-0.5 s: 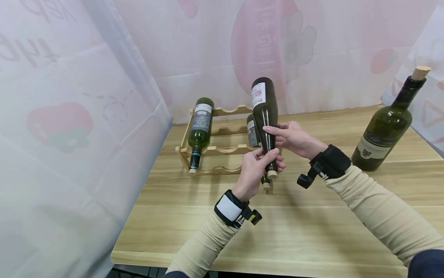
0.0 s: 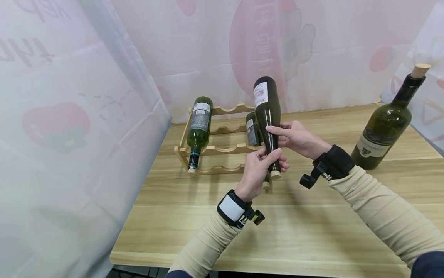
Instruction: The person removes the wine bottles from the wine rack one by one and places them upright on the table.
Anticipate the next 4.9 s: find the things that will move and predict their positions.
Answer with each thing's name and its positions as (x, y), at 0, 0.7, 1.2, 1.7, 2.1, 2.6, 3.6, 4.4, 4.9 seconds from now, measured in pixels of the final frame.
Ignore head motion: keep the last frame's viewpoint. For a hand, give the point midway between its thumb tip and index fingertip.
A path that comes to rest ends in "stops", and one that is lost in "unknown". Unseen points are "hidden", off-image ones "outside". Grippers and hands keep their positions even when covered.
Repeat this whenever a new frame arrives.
tall tapered dark olive wine bottle: (268, 114) (273, 115) (276, 115) (281, 114) (286, 113) (298, 115) (304, 118) (304, 121) (307, 123)
left hand: (276, 151) (281, 153) (286, 153) (291, 153) (294, 154) (302, 154) (307, 156) (296, 150) (298, 144)
right hand: (261, 130) (266, 129) (270, 129) (275, 129) (279, 129) (299, 127) (291, 130) stops

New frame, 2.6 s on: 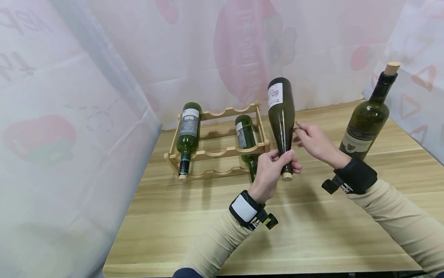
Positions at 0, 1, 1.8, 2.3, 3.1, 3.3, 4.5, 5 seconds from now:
tall tapered dark olive wine bottle: (282, 116) (288, 119) (288, 121) (290, 123) (290, 130) (290, 131) (295, 134) (298, 140)
left hand: (288, 153) (292, 155) (282, 150) (282, 144) (280, 135) (281, 134) (276, 117) (271, 115)
right hand: (285, 128) (276, 131) (276, 130) (277, 130) (278, 132) (278, 133) (273, 130) (271, 130)

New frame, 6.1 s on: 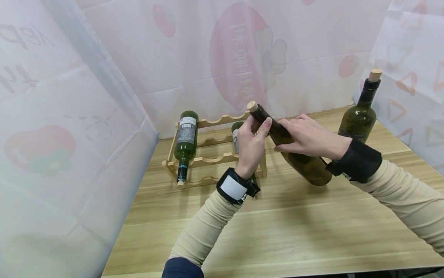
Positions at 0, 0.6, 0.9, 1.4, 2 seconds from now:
left hand: (264, 117) (266, 110) (269, 109) (269, 109) unknown
right hand: (270, 138) (276, 137) (278, 141) (278, 142) unknown

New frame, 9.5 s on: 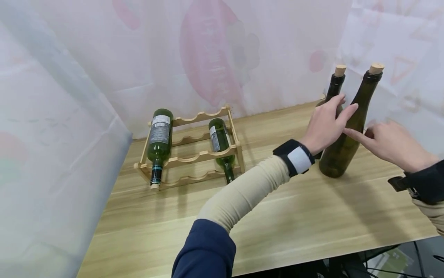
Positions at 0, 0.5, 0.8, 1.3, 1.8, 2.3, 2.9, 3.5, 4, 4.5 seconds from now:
left hand: (345, 100) (302, 123) (279, 130) (263, 140) (249, 144) (238, 147) (225, 151) (216, 153) (210, 155) (205, 157)
right hand: (354, 140) (334, 146) (317, 144) (293, 146) (281, 145) (274, 146) (263, 144) (254, 145) (247, 146) (243, 146)

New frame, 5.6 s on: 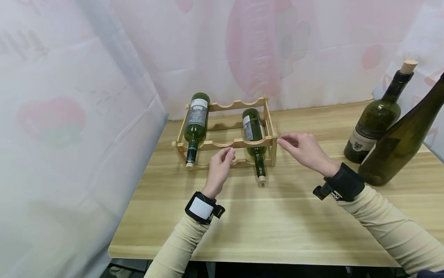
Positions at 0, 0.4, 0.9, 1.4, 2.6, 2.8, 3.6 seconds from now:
left hand: (228, 148) (223, 150) (217, 152) (209, 157) (193, 155) (191, 151) (192, 148)
right hand: (273, 139) (271, 140) (269, 141) (266, 142) (265, 145) stops

